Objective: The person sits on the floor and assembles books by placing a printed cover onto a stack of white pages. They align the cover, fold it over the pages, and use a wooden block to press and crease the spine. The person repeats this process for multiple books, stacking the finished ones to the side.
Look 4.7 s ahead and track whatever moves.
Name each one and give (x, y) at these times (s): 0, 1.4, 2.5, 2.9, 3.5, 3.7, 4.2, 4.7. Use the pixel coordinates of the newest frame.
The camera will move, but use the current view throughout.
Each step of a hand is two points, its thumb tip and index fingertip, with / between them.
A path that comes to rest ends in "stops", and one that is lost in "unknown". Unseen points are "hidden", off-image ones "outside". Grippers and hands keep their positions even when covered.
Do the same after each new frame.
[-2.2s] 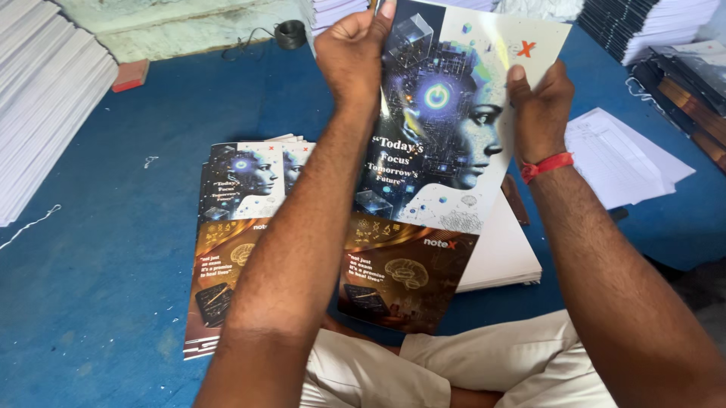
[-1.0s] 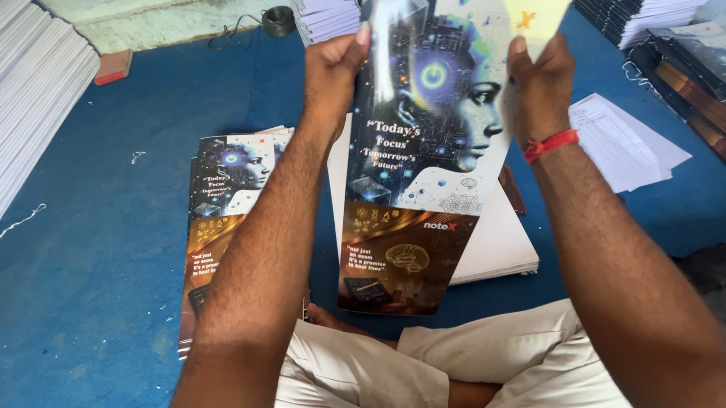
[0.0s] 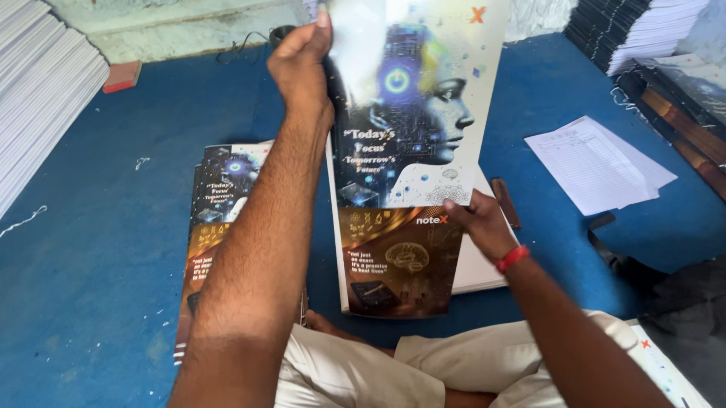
folded noteX booklet with printed cover: (406, 164) (256, 210) (301, 217) (299, 205) stops
noteX cover with white pages: (479, 210) (479, 210) (479, 210) (479, 210) (479, 210) (479, 210) (413, 170) (404, 167)
left hand: (325, 21)/(331, 26) (226, 210)/(208, 211) (316, 207)/(304, 185) (406, 249)/(390, 216) (402, 268)/(384, 225) (399, 269)/(373, 225) (403, 265)/(379, 225) (417, 263)/(409, 228)
right hand: (446, 206)/(444, 194) (475, 241)/(478, 229) (475, 254)/(479, 237) (476, 259)/(485, 229) (486, 248)/(520, 232) (488, 248)/(520, 227) (521, 208)/(536, 194) (497, 202)/(500, 180)

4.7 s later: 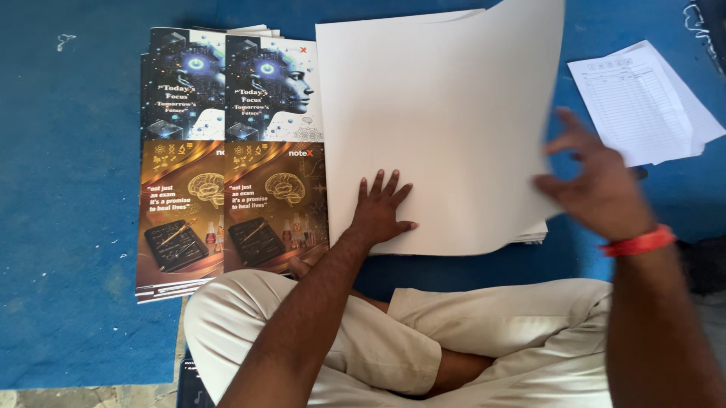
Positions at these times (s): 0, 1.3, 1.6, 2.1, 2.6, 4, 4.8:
noteX cover with white pages: (437, 130) (433, 127) (430, 138) (427, 141) (427, 142) (423, 140) (422, 138)
left hand: (415, 227)/(408, 184) (401, 161)/(393, 126) (381, 154)/(372, 137) (385, 140)/(380, 146) (378, 140)/(374, 145) (375, 155)/(382, 142) (372, 162)/(377, 143)
right hand: (539, 183)/(551, 155) (423, 129)/(449, 80) (415, 145)/(438, 100) (410, 151)/(431, 108) (410, 153)/(429, 110) (407, 153)/(426, 109) (405, 153)/(422, 109)

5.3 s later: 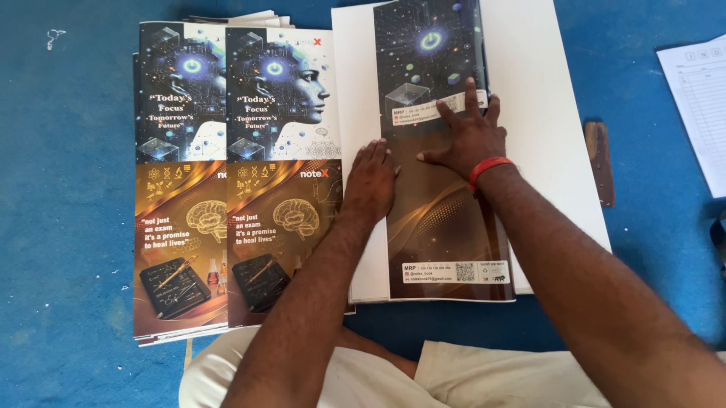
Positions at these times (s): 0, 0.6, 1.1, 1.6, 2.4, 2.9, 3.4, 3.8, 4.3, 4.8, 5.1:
brown wooden block: (600, 163) (600, 163) (600, 163) (591, 163) (560, 125) (467, 125) (477, 129) (486, 127) (496, 128) (500, 144) (500, 154)
left hand: (398, 168)/(390, 146) (405, 161)/(404, 145) (412, 156)/(401, 135) stops
right hand: (422, 163)/(439, 106) (420, 164)/(436, 105) (494, 146)/(502, 114) (593, 169)/(621, 158) (558, 134)/(555, 121) (462, 140)/(454, 116) (469, 144)/(467, 123) (485, 138)/(475, 123) (501, 136)/(484, 123) (502, 149)/(486, 140) (503, 160)/(486, 148)

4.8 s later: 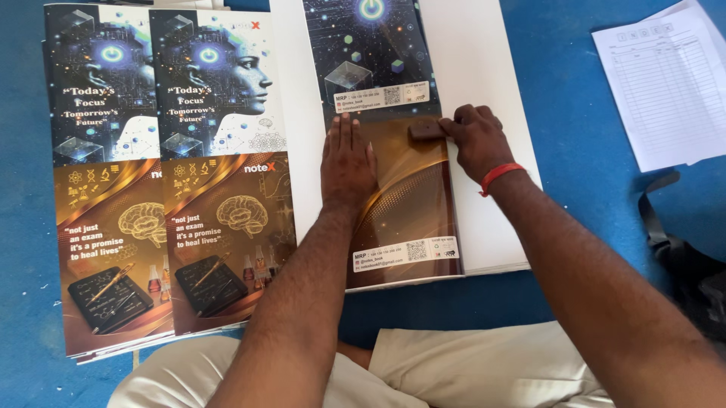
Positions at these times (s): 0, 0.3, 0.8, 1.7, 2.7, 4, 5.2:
brown wooden block: (454, 128) (454, 137) (457, 150) (459, 175) (466, 203) (466, 241) (479, 272)
right hand: (457, 132)/(442, 123) (458, 143)/(442, 132) (463, 155)/(444, 144) (469, 178)/(448, 166) (471, 206)/(453, 192) (480, 246)/(454, 225) (500, 271)/(472, 260)

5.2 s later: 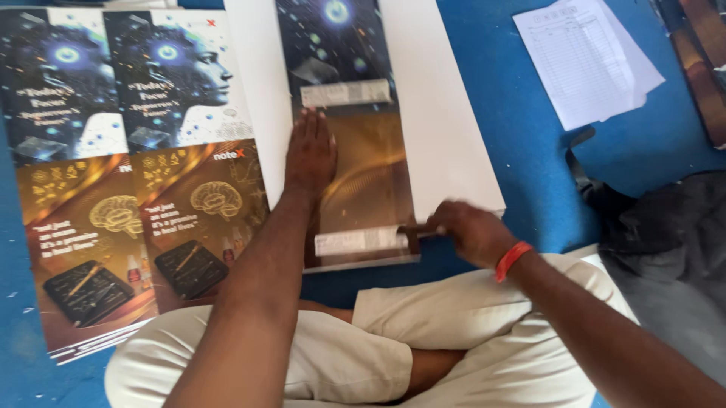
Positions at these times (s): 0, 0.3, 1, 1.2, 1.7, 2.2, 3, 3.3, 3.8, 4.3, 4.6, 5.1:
noteX cover with white pages: (347, 119) (345, 139) (342, 146) stops
brown wooden block: (436, 229) (426, 150) (408, 149) (407, 148) (404, 142) (399, 125) (393, 102) (393, 96) (390, 86) (388, 74) (385, 67) (381, 56)
left hand: (333, 138)/(320, 113) (333, 144)/(320, 125) (323, 148)/(319, 122) (323, 148)/(318, 123) (323, 155)/(318, 128) (323, 154)/(316, 127) (324, 152)/(316, 124) stops
right hand: (453, 231)/(430, 225) (436, 156)/(427, 152) (417, 168)/(404, 144) (398, 180)/(396, 147) (389, 181)/(390, 140) (383, 167)/(385, 124) (379, 142)/(380, 100) (378, 135)/(380, 94) (376, 125)/(377, 84) (374, 113)/(375, 72) (370, 104)/(372, 64) (364, 92)/(367, 53)

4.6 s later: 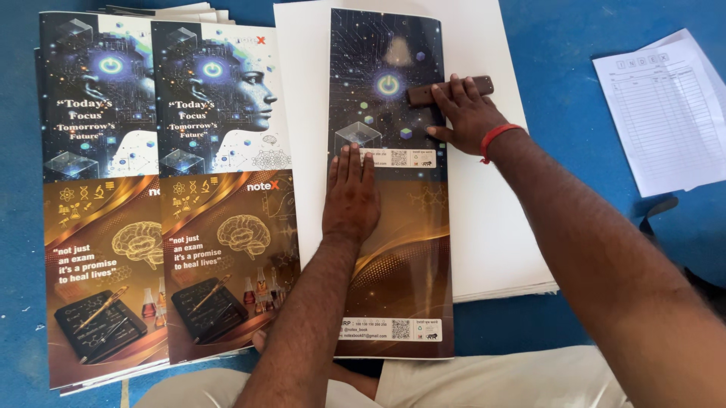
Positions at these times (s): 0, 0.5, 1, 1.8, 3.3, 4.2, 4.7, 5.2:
noteX cover with white pages: (388, 180) (388, 180) (387, 179) (387, 177) (422, 175) (526, 238) (539, 273) (571, 318)
brown wooden block: (450, 91) (446, 77) (442, 59) (468, 40) (556, 145) hidden hidden hidden
left hand: (372, 184)/(365, 152) (371, 184)/(363, 153) (371, 185)/(363, 153) (370, 181)/(363, 148) (356, 1)/outside outside outside unknown
right hand: (428, 131)/(435, 85) (423, 116)/(430, 72) (418, 97)/(427, 51) (440, 63)/(445, 32) (487, 197)/(478, 169) outside outside outside

